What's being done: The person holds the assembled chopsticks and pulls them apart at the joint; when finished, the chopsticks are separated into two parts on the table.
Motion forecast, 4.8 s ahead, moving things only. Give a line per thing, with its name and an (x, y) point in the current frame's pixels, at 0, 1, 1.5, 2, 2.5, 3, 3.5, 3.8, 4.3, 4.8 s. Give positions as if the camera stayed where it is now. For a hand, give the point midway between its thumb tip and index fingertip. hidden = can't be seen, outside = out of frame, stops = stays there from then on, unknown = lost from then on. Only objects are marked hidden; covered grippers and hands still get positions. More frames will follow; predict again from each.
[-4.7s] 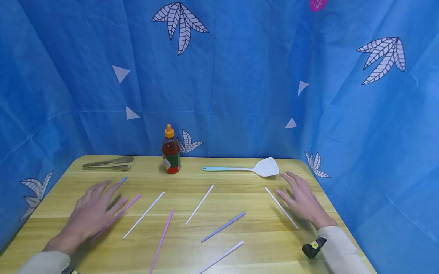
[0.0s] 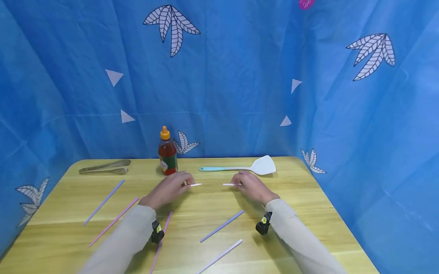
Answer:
white chopstick half: (133, 227) (133, 227) (133, 227) (133, 227) (135, 225) (133, 225) (154, 224) (168, 224) (174, 219) (182, 212)
white chopstick half: (152, 205) (152, 205) (152, 205) (152, 205) (152, 204) (155, 204) (183, 207) (198, 212) (202, 214) (206, 209)
left hand: (194, 186) (197, 187) (192, 183) (161, 189) (142, 220) (140, 220) (161, 220) (173, 222) (181, 216) (191, 211)
right hand: (234, 184) (231, 186) (231, 186) (231, 186) (231, 186) (230, 185) (221, 184) (206, 201) (205, 213) (204, 210)

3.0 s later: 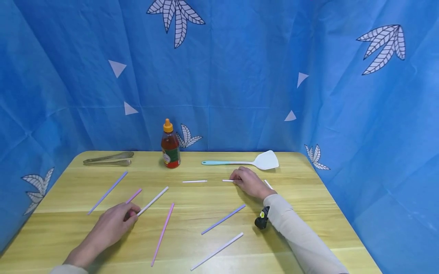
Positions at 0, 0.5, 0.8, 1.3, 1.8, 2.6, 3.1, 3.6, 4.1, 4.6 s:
white chopstick half: (136, 217) (156, 216) (170, 217) (176, 212) (185, 205) (188, 200) (172, 188) (194, 187) (198, 187) (199, 187)
white chopstick half: (158, 196) (185, 201) (200, 206) (204, 208) (209, 203) (217, 200) (245, 184) (234, 184) stops
left hand: (143, 212) (163, 212) (175, 214) (184, 209) (193, 205) (189, 201) (178, 188) (197, 188) (201, 188) (201, 187)
right hand: (233, 180) (223, 178) (208, 195) (207, 207) (206, 204) (219, 201) (244, 185) (233, 185) stops

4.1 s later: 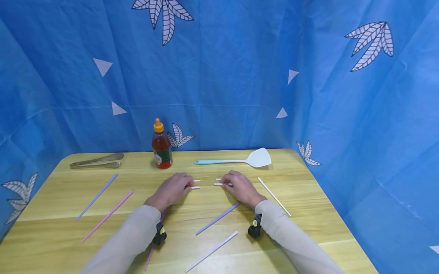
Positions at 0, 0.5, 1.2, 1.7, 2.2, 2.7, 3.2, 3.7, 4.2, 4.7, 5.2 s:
white chopstick half: (283, 207) (283, 207) (284, 208) (285, 209) (280, 199) (245, 196) (210, 194) (202, 197) (198, 199) (162, 187) (178, 191)
white chopstick half: (266, 187) (266, 187) (265, 186) (265, 185) (264, 176) (250, 170) (231, 175) (229, 191) (223, 197) (251, 183) (231, 190)
left hand: (194, 188) (194, 187) (193, 187) (194, 187) (195, 187) (198, 185) (213, 190) (206, 198) (203, 200) (165, 189) (180, 190)
right hand: (223, 184) (224, 184) (235, 179) (262, 182) (261, 172) (250, 161) (234, 170) (225, 188) (221, 198) (248, 183) (230, 189)

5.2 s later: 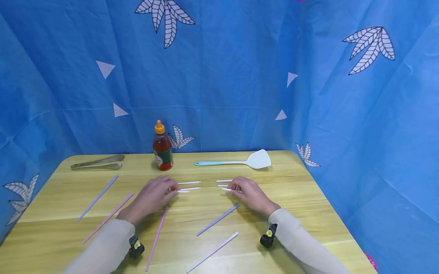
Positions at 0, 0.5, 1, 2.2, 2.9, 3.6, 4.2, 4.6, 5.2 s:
white chopstick half: (178, 192) (191, 195) (193, 195) (197, 198) stops
white chopstick half: (200, 263) (200, 263) (200, 263) (200, 263) (205, 256) (190, 218) (193, 210) (176, 205) (194, 202)
white chopstick half: (226, 242) (226, 242) (226, 242) (226, 242) (232, 253) (213, 211) (217, 209) (231, 195) (225, 194)
left hand: (181, 191) (193, 196) (194, 196) (213, 244) (214, 252) (198, 217) (198, 210) (184, 205) (197, 203)
right hand: (230, 190) (227, 192) (227, 192) (227, 191) (226, 189) (218, 208) (217, 211) (231, 197) (227, 194)

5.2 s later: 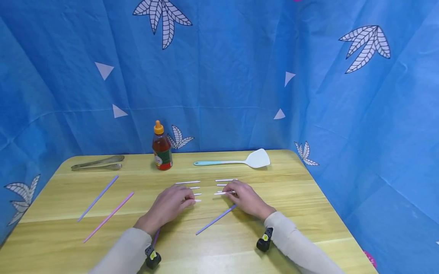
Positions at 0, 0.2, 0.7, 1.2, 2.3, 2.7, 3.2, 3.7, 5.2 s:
blue chopstick half: (207, 226) (207, 226) (207, 226) (207, 226) (207, 226) (211, 223) (205, 214) (192, 210) (192, 214)
left hand: (196, 202) (198, 201) (197, 202) (196, 202) (205, 204) (216, 222) (210, 214) (198, 209) (150, 190)
right hand: (226, 193) (226, 196) (227, 199) (228, 197) (229, 209) (230, 211) (227, 209) (235, 205) (231, 205)

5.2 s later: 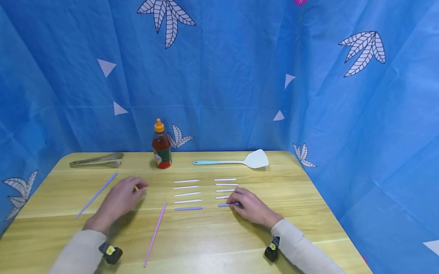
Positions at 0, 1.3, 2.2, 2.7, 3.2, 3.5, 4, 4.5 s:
blue chopstick half: (87, 205) (138, 201) (194, 215) (194, 216) (186, 217) (191, 220) (191, 218) (188, 218)
blue chopstick half: (108, 183) (161, 190) (216, 215) (218, 215) (233, 215) stops
left hand: (149, 188) (148, 198) (201, 213) (198, 215) (192, 215) (195, 219) (195, 218) (178, 208)
right hand: (230, 204) (230, 200) (213, 211) (219, 213) (232, 214) stops

